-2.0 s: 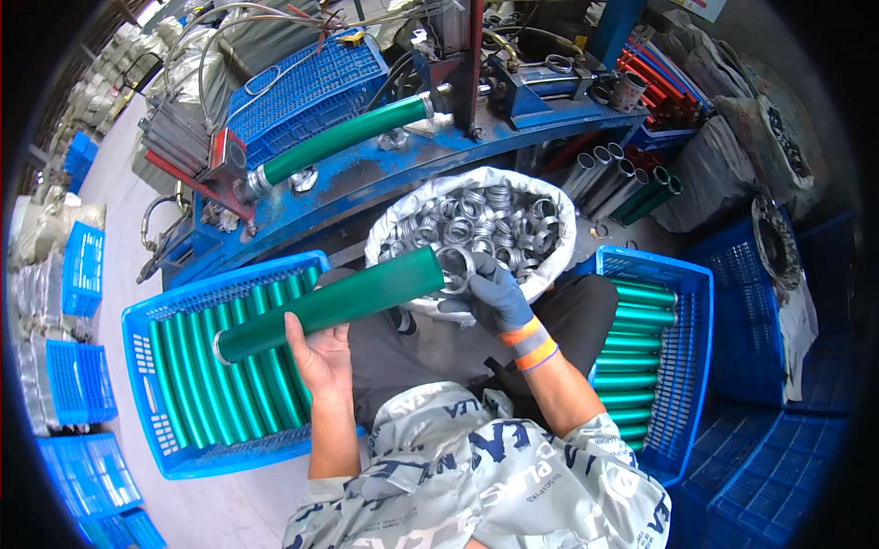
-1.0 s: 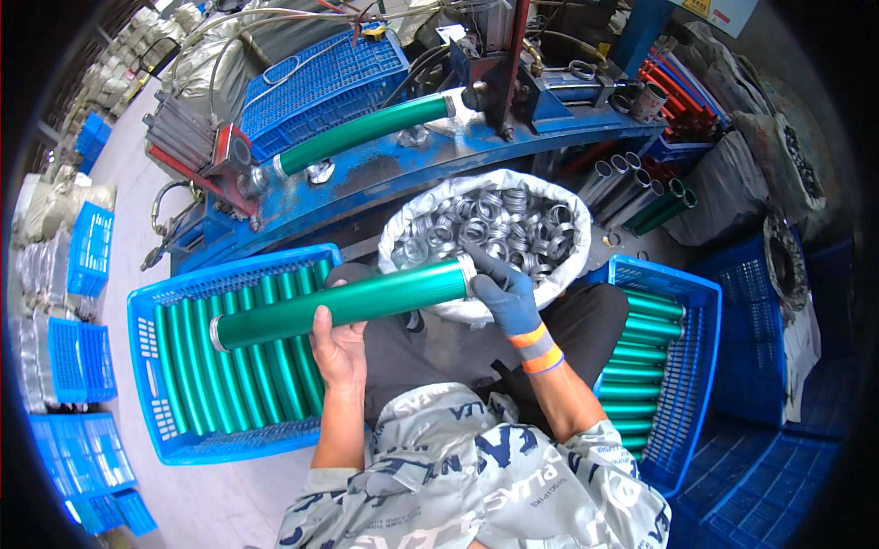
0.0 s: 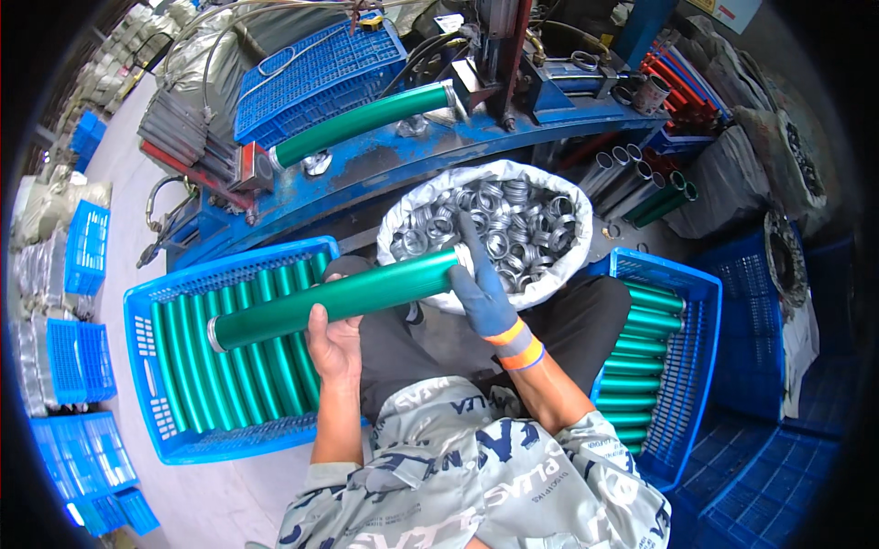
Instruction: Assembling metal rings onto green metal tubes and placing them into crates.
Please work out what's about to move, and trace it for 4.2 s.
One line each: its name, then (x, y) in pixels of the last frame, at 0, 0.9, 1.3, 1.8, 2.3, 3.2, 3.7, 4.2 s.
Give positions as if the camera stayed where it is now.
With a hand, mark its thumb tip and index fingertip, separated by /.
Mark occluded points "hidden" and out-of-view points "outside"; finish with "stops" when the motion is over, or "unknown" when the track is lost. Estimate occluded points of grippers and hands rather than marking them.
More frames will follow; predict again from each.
green metal tube: (361, 119) (361, 119) (361, 119) (361, 119) (344, 111) (721, 247) (672, 377) (624, 344)
green metal tube: (341, 298) (355, 292) (354, 293) (298, 273) (283, 252) (359, 120) stops
silver metal ring: (464, 264) (457, 273) (456, 283) (388, 229) (355, 201) (452, 94) stops
left hand: (315, 308)/(326, 282) (306, 306)/(324, 280) (297, 310)/(315, 278) (262, 291)/(281, 274) (245, 279)/(268, 260) (347, 115)/(352, 125) (282, 247)/(274, 247) (299, 344)/(267, 344)
right hand: (452, 272)/(466, 221) (445, 319)/(459, 234) (447, 335)/(449, 240) (417, 166)/(424, 127) (387, 119)/(381, 83) (697, 302)/(683, 284) (657, 370)/(650, 378) (613, 328)/(597, 340)

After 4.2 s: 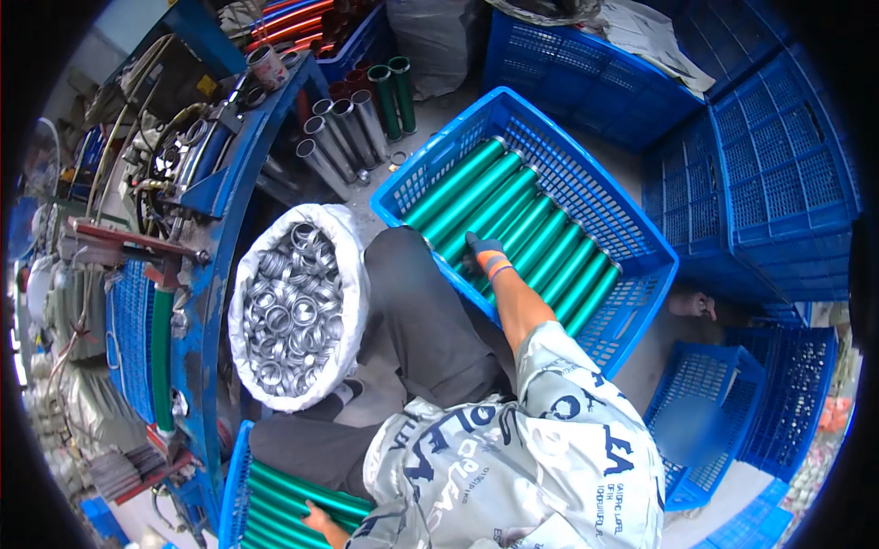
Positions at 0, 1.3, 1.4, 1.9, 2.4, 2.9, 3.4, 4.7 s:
silver metal ring: hidden (262, 379) (256, 388) (257, 394) (255, 395) (254, 401) (226, 396) (243, 542)
left hand: (304, 494)/(296, 513) (268, 484)/(239, 460) (267, 485)/(237, 461) (274, 484)/(244, 461) (281, 484)/(253, 462) (283, 483)/(254, 462) (273, 480)/(243, 471) (248, 497)/(246, 477)
right hand: (469, 232)/(472, 252) (263, 369)/(257, 367) (260, 384)/(253, 380) (266, 399)/(240, 378) (273, 409)/(240, 382) (271, 414)/(237, 386) (248, 335)/(236, 315) (274, 349)/(269, 359)

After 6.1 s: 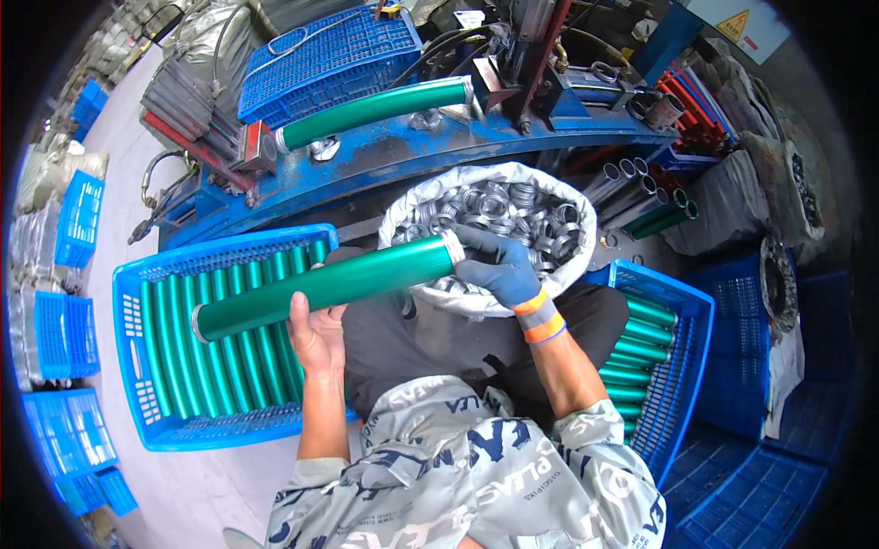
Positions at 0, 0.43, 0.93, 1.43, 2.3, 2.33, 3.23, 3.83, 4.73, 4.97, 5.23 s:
green metal tube: (374, 107) (374, 107) (358, 84) (724, 235) (670, 390) (670, 394) (634, 345) hidden hidden hidden hidden
green metal tube: (327, 285) (291, 268) (299, 242) (369, 103) (388, 114) (392, 112) (375, 107) stops
green metal tube: hidden hidden hidden hidden hidden hidden hidden (291, 335) (274, 308) (293, 293) (339, 278)
silver metal ring: (468, 91) (468, 91) (554, 196) (628, 325) hidden hidden hidden hidden hidden hidden hidden
silver metal ring: (198, 324) (204, 320) (197, 294) (264, 142) (294, 142) (297, 139) (281, 141) stops
silver metal ring: (453, 250) (380, 213) (401, 190) (473, 84) (480, 98) (480, 98) (474, 94) stops
left hand: (296, 295)/(306, 273) (252, 290)/(274, 269) (280, 259)/(294, 243) (362, 99)/(365, 105) (379, 108)/(386, 128) (373, 109)/(382, 128) (302, 341)/(277, 344) (313, 340)/(282, 338) (299, 328)/(275, 317) (320, 320)/(297, 302) (352, 325)/(328, 293)
right hand: (456, 272)/(452, 232) (416, 131)/(421, 102) (433, 120)/(437, 81) (674, 297)/(672, 274) (647, 391)/(650, 390) (642, 386)/(644, 387) (639, 329)/(638, 339) (527, 200)/(537, 185) (484, 213)/(492, 208) (495, 234)/(502, 223) (491, 253)/(520, 200)

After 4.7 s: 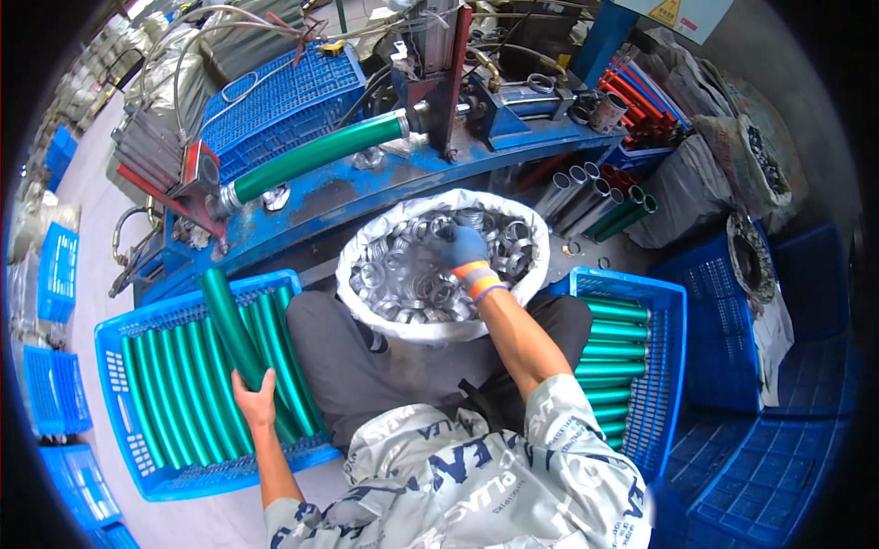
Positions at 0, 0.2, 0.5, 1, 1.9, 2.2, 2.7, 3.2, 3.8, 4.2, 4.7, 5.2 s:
green metal tube: (244, 354) (258, 338) (295, 322) (359, 353) (388, 355) (390, 356) (398, 347) (334, 339) (357, 372) (360, 378) (358, 378) (335, 360)
silver metal ring: hidden (453, 247) (441, 259) (409, 315) (418, 336) (422, 349) (444, 329) (464, 330) (451, 328) (445, 331) (439, 328) (358, 265)
left hand: (270, 371)/(247, 362) (286, 362)/(264, 347) (314, 364)/(288, 336) (363, 368)/(343, 333) (420, 321)/(400, 286) (418, 347)/(409, 324) (408, 368)/(383, 330) (343, 374)/(322, 331) (337, 397)/(343, 354) (341, 399)/(346, 357) (344, 398)/(346, 358) (351, 417)/(347, 365)
right hand: (433, 241)/(441, 235) (443, 261)/(449, 249) (433, 282)/(459, 226) (410, 351)/(437, 258) (416, 360)/(445, 288) (426, 372)/(441, 310) (439, 356)/(469, 289) (503, 332)/(455, 295) (456, 352)/(450, 301) (453, 347)/(440, 308) (442, 337)/(435, 306) (431, 305)/(432, 281)

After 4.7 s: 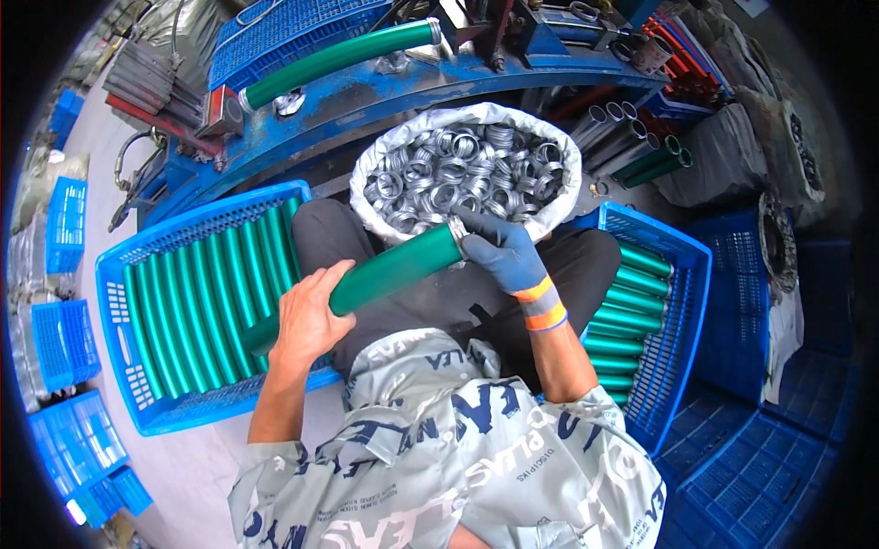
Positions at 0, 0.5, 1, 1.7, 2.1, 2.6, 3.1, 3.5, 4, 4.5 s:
green metal tube: (336, 56) (336, 56) (336, 56) (336, 56) (336, 56) (336, 56) (336, 56) (336, 56) (336, 56) (319, 52)
green metal tube: (361, 285) (335, 262) (277, 256) (314, 247) (313, 243) (342, 224) (282, 222) (272, 221) (260, 203) (263, 177)
silver metal ring: (244, 100) (244, 100) (244, 100) (244, 100) (244, 100) (244, 100) (244, 100) (244, 100) (244, 100) (231, 87)
silver metal ring: (435, 32) (435, 32) (435, 32) (435, 32) (435, 32) (435, 32) (435, 32) (435, 32) (435, 32) (501, 100)
silver metal ring: (459, 236) (372, 156) (156, 172) (166, 295) (172, 287) (227, 251) (171, 281) (177, 283) (178, 266) (166, 238)
silver metal ring: hidden hidden (476, 179) (461, 212) (452, 211) (466, 203) (399, 168) (383, 161) (325, 130) (364, 110)
left hand: (344, 311)/(350, 264) (349, 331)/(351, 270) (254, 256)/(279, 224) (269, 263)/(291, 235) (279, 254)/(300, 228) (280, 237)/(315, 211) (263, 237)/(284, 217) (265, 232)/(284, 214) (228, 221)/(253, 204) (254, 188)/(268, 179)
right hand: (461, 244)/(456, 212) (450, 218)/(454, 192) (503, 182)/(468, 175) (459, 247)/(456, 190) (447, 238)/(453, 189) (456, 260)/(494, 152) (390, 201)/(400, 151) (383, 175)/(393, 137) (365, 108)/(382, 69) (384, 45)/(383, 7)

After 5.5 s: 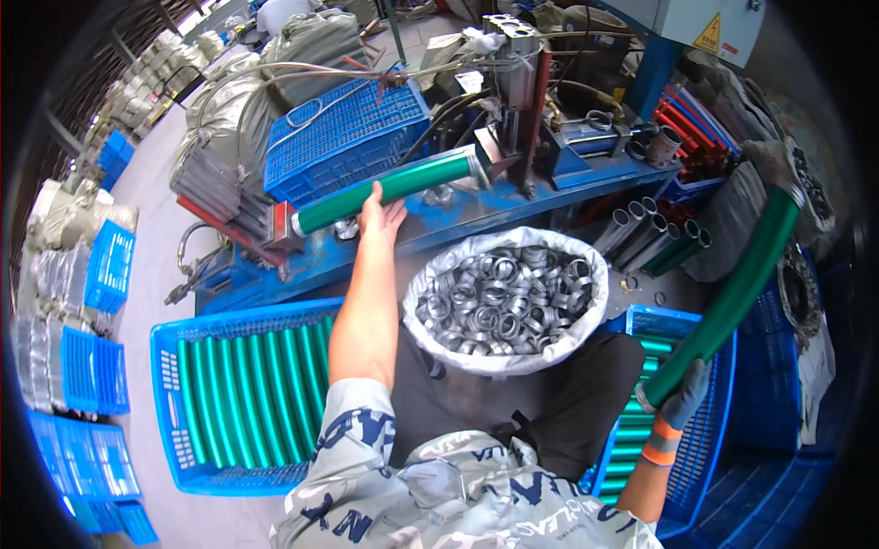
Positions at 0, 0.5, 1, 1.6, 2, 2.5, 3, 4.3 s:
green metal tube: (735, 302) (689, 428) (652, 439) (672, 416) (654, 411) (640, 404) (651, 384) hidden
green metal tube: hidden hidden hidden hidden (336, 404) (314, 400) (313, 392) (363, 309)
silver metal ring: (791, 195) (746, 401) (696, 433) hidden hidden hidden hidden hidden
silver metal ring: (644, 398) (623, 448) (594, 440) hidden hidden hidden hidden hidden
left hand: (377, 181)/(386, 191) (365, 232)/(367, 227) (314, 366)/(299, 364) (350, 398)/(331, 391) (356, 401)/(345, 406) (334, 397)/(310, 402) (333, 391)/(306, 393) (383, 352)/(364, 325)
right hand: (700, 363)/(696, 344) (662, 432)/(665, 442) (634, 432)/(623, 448) (670, 361)/(674, 356) (686, 416)/(701, 415) (693, 404)/(697, 405) (698, 382)/(704, 377) (547, 327)/(545, 305)

